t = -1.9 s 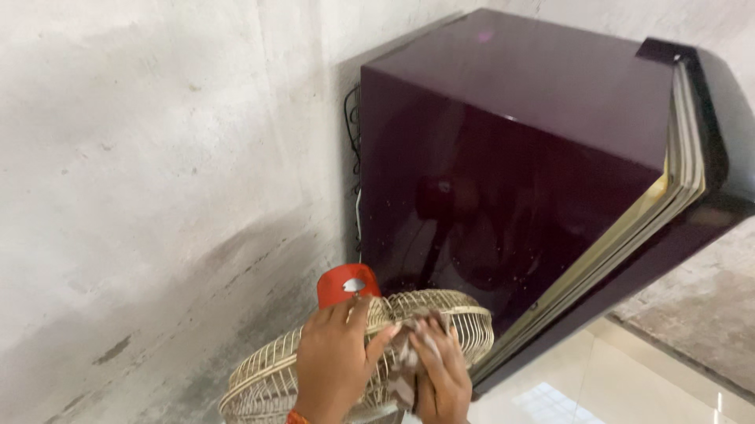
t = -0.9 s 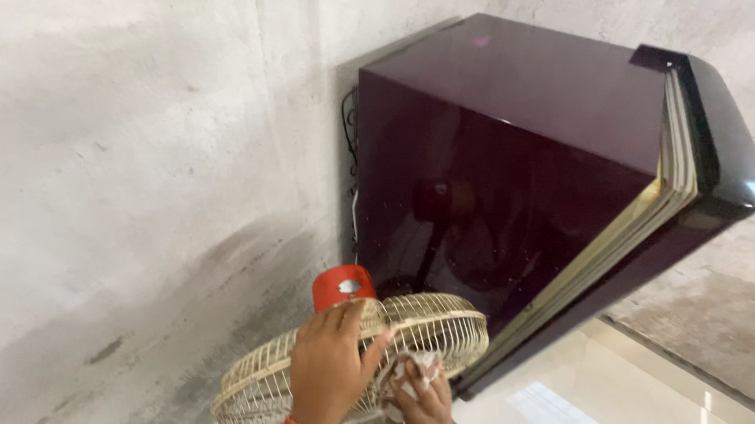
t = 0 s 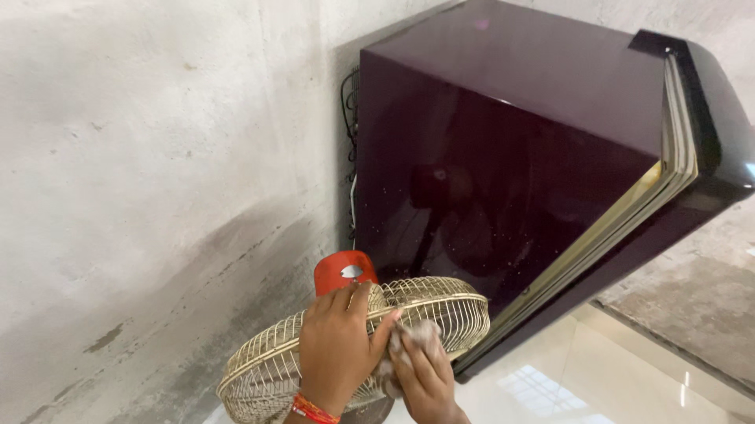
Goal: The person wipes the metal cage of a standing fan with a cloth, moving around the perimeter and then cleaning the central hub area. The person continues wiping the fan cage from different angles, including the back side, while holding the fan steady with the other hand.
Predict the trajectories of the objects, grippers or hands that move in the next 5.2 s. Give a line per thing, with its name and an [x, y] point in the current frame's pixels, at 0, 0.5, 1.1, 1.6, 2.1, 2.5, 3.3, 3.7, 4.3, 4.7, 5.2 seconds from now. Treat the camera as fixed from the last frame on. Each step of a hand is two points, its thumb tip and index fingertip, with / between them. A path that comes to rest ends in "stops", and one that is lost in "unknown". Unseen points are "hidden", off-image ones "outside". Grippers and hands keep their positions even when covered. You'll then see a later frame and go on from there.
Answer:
grey-brown patterned cloth: [409, 350] [397, 382] [398, 378] [399, 393] [423, 383] [439, 359] [434, 367] [426, 387] [390, 392] [390, 384] [370, 404]
left hand: [398, 310]/[365, 282] [397, 308]/[363, 280] [400, 316]/[367, 285] [403, 328]/[372, 293] [406, 332]/[377, 302] [400, 333]/[373, 304] [402, 329]/[374, 300] [402, 329]/[374, 302] [396, 322]/[375, 298] [400, 329]/[382, 303] [395, 328]/[382, 298]
right hand: [394, 366]/[395, 355] [392, 401]/[386, 392] [388, 392]/[390, 386] [390, 399]/[382, 398] [396, 392]/[409, 386] [445, 364]/[447, 360] [434, 360]/[433, 343] [429, 383]/[422, 368] [396, 389]/[398, 382] [374, 395]/[373, 384] outside/[355, 420]

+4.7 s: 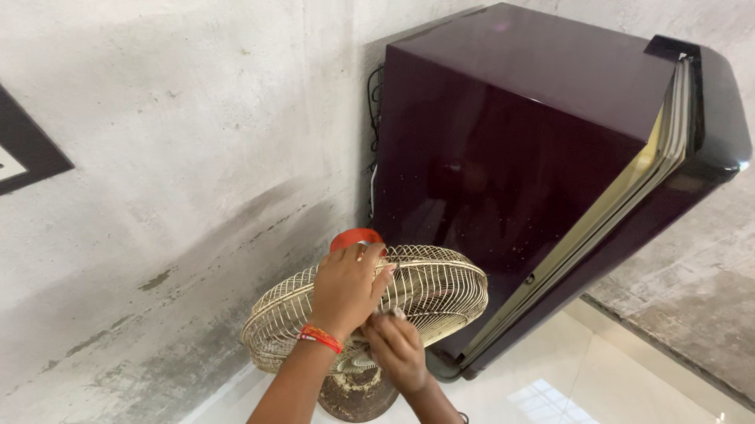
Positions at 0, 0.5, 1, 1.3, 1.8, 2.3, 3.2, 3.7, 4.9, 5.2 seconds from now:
grey-brown patterned cloth: [383, 323] [364, 338] [371, 355] [349, 335] [357, 349] [356, 359] [401, 352] [389, 407] [422, 302] [418, 301]
right hand: [369, 333]/[368, 320] [354, 361]/[351, 348] [365, 371]/[356, 358] [329, 368]/[323, 358] [351, 372]/[338, 360] [355, 381]/[345, 369] [394, 365]/[390, 352] [400, 383]/[392, 371] [432, 290]/[428, 272] [426, 300]/[430, 276]

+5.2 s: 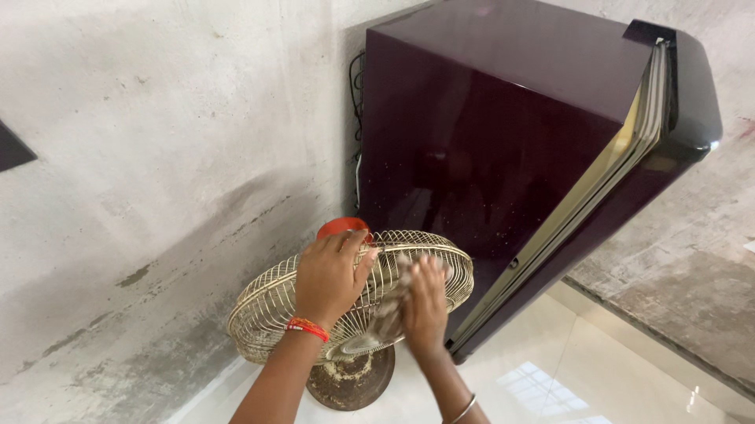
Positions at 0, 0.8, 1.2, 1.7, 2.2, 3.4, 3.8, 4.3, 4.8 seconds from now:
grey-brown patterned cloth: [403, 291] [406, 301] [403, 277] [405, 317] [404, 317] [395, 326] [381, 329] [386, 327] [378, 344]
left hand: [375, 249]/[362, 232] [384, 248]/[368, 247] [377, 253]/[364, 245] [369, 250]/[368, 248] [367, 249]/[367, 243] [367, 253]/[365, 246] stops
right hand: [411, 289]/[415, 265] [419, 293]/[416, 273] [430, 250]/[423, 233] [411, 318]/[404, 299] [401, 328]/[392, 313] [378, 343]/[367, 328] [366, 343]/[360, 329] [363, 346]/[362, 330] [376, 363]/[371, 349]

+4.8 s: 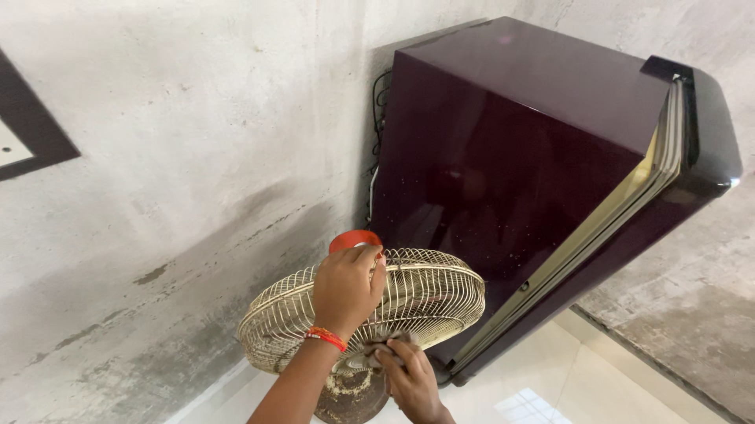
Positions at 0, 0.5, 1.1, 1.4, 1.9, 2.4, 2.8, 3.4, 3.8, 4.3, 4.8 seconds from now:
grey-brown patterned cloth: [387, 347] [387, 353] [387, 368] [402, 358] [389, 346] [399, 341] [410, 344] [420, 344] [428, 340] [410, 353] [411, 342]
right hand: [384, 367]/[381, 352] [375, 369]/[374, 358] [381, 380]/[375, 372] [387, 366]/[386, 362] [375, 363]/[374, 354] [387, 361]/[384, 352] [400, 345]/[397, 347] [422, 347]/[420, 340] [445, 336]/[436, 330] [401, 352]/[405, 344] [398, 353]/[400, 347]

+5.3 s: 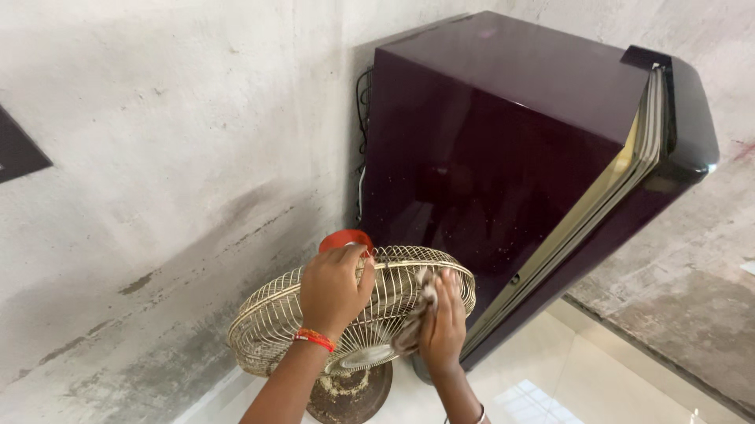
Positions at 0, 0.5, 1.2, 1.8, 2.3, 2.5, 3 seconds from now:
grey-brown patterned cloth: [421, 309] [411, 332] [426, 291] [415, 304] [367, 301] [357, 340] [333, 366]
right hand: [435, 298]/[439, 276] [419, 331]/[418, 314] [410, 311]/[412, 289] [411, 303]/[412, 295] [346, 343]/[345, 328] [350, 366]/[341, 347] [323, 383]/[311, 372]

